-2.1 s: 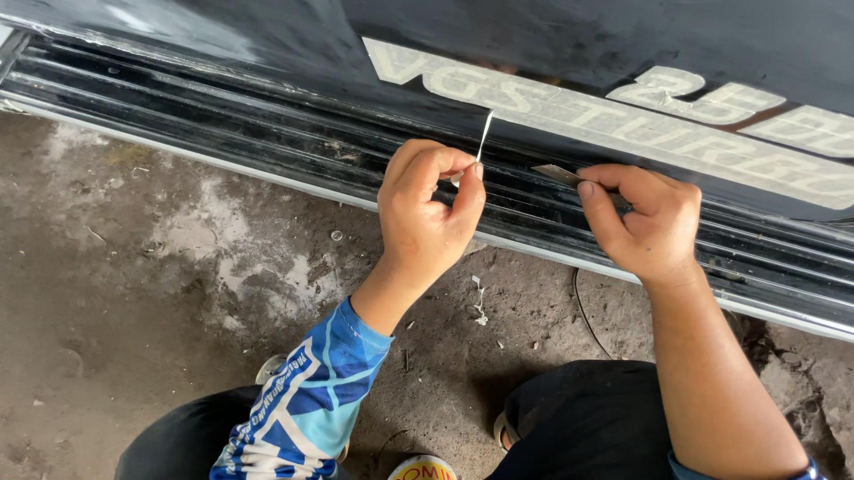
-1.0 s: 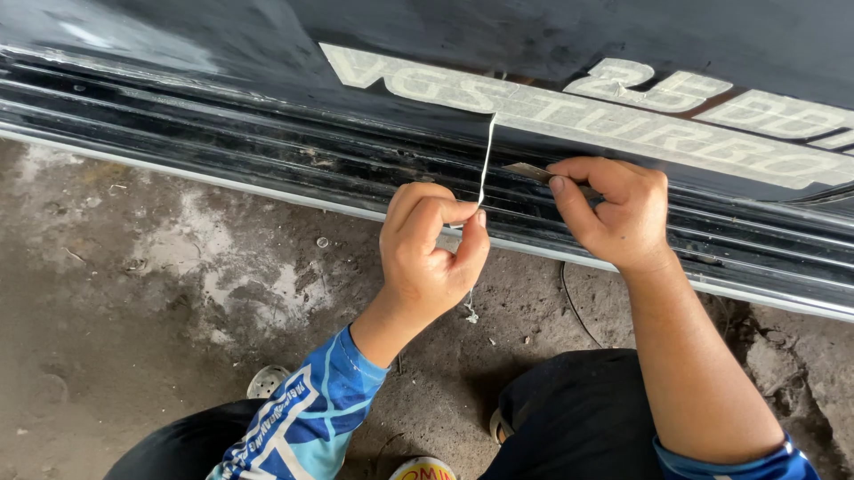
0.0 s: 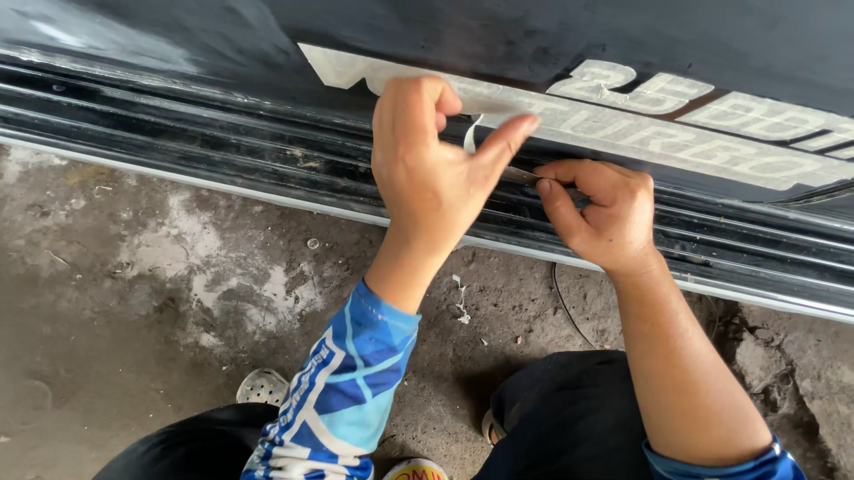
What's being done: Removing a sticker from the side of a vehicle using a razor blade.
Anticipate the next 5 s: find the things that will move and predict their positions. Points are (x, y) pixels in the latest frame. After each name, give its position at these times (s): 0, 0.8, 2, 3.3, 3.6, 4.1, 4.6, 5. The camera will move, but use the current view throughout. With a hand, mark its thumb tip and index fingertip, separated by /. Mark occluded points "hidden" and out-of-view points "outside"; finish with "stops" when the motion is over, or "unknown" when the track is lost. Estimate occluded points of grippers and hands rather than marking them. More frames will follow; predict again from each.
thin strip of white masking tape: (470, 139) hidden hidden (481, 125) (480, 121) (485, 123) (492, 148) (497, 168)
left hand: (531, 107)/(452, 119) (511, 96)/(490, 134) (524, 103)/(504, 139) (499, 121)/(471, 150) (504, 114)/(483, 155) (504, 117)/(485, 164) (507, 107)/(483, 158) (503, 113)/(478, 160)

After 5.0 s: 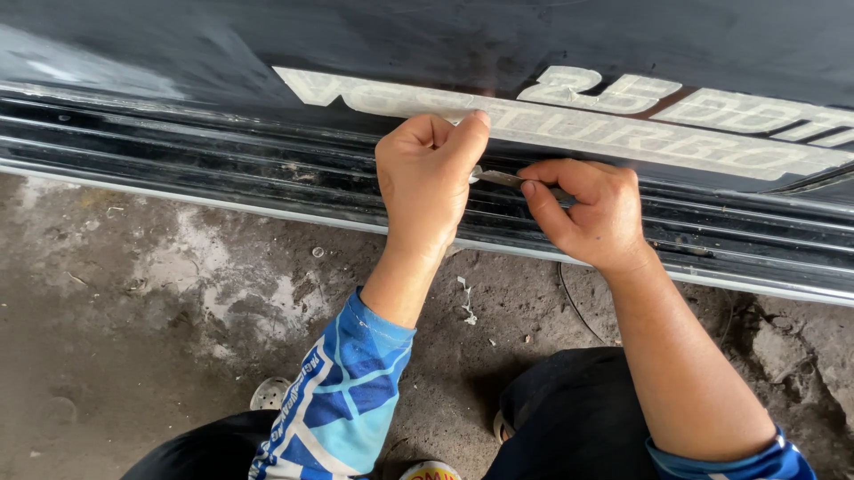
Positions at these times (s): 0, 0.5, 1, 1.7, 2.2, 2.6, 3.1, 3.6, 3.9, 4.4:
thin strip of white masking tape: (475, 171) hidden hidden (460, 147) (471, 149) (470, 148) (467, 148) (472, 151) (471, 153) (468, 160)
left hand: (476, 116)/(455, 164) (483, 116)/(460, 168) (488, 118)/(467, 168) (476, 111)/(457, 134) (496, 119)/(477, 134) (497, 122)/(478, 133) (490, 120)/(474, 135) (498, 126)/(476, 142) (496, 129)/(477, 146) (493, 136)/(471, 153)

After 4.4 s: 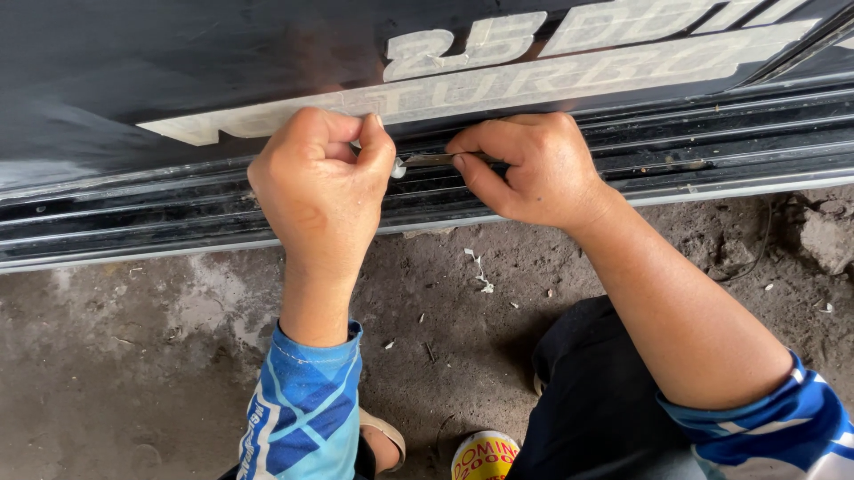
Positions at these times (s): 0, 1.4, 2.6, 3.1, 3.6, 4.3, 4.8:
metal razor blade: (428, 160) (441, 172) stops
thin strip of white masking tape: (358, 148) (348, 118) (343, 123) (325, 130) hidden hidden hidden
left hand: (377, 114)/(357, 140) (395, 109)/(413, 132) (393, 113)/(408, 130) (377, 117)/(369, 128) (384, 110)/(375, 130) (385, 101)/(374, 128) (387, 90)/(372, 116)

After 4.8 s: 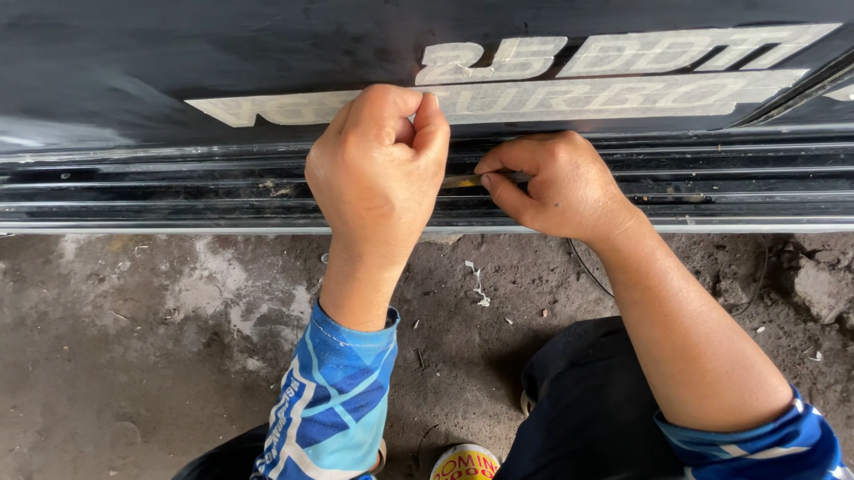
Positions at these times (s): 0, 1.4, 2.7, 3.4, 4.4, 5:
metal razor blade: (462, 181) hidden (481, 168) (468, 179) hidden hidden
left hand: (430, 94)/(413, 115) (473, 104)/(474, 135) (451, 110)/(467, 132) (401, 110)/(420, 120) (462, 154)/(393, 95) (449, 151)/(382, 97)

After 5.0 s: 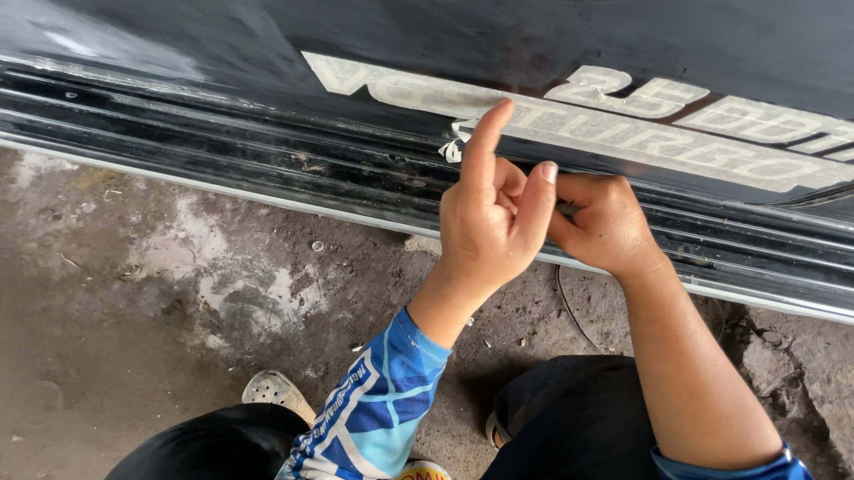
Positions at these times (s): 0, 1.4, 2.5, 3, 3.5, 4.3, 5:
left hand: (549, 167)/(502, 99) (537, 161)/(506, 96) (559, 177)/(522, 107) (518, 122)/(508, 124) (515, 110)/(511, 127) (506, 107)/(502, 124) (490, 121)/(497, 110)

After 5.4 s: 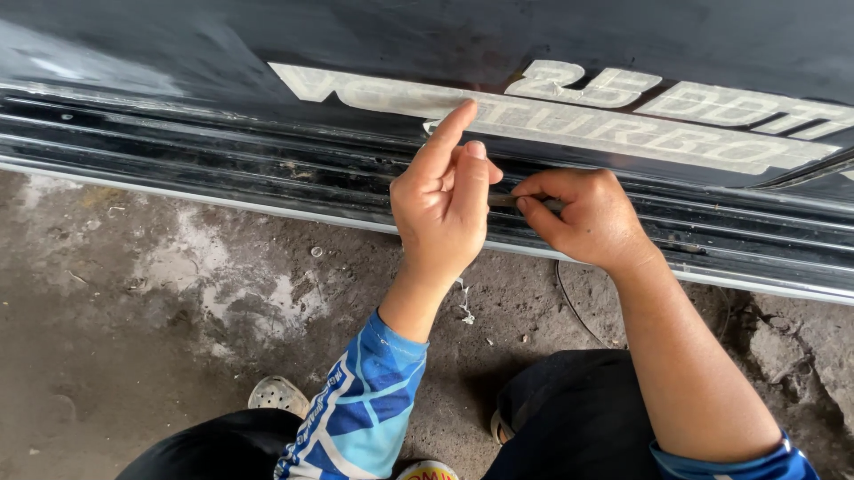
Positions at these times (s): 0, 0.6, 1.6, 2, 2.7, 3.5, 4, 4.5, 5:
left hand: (481, 151)/(471, 104) (480, 122)/(480, 134) (477, 111)/(479, 128) (474, 107)/(471, 131) (466, 104)/(463, 121) (471, 101)/(459, 119) (476, 92)/(460, 114) (494, 160)/(473, 100) (503, 173)/(478, 105)

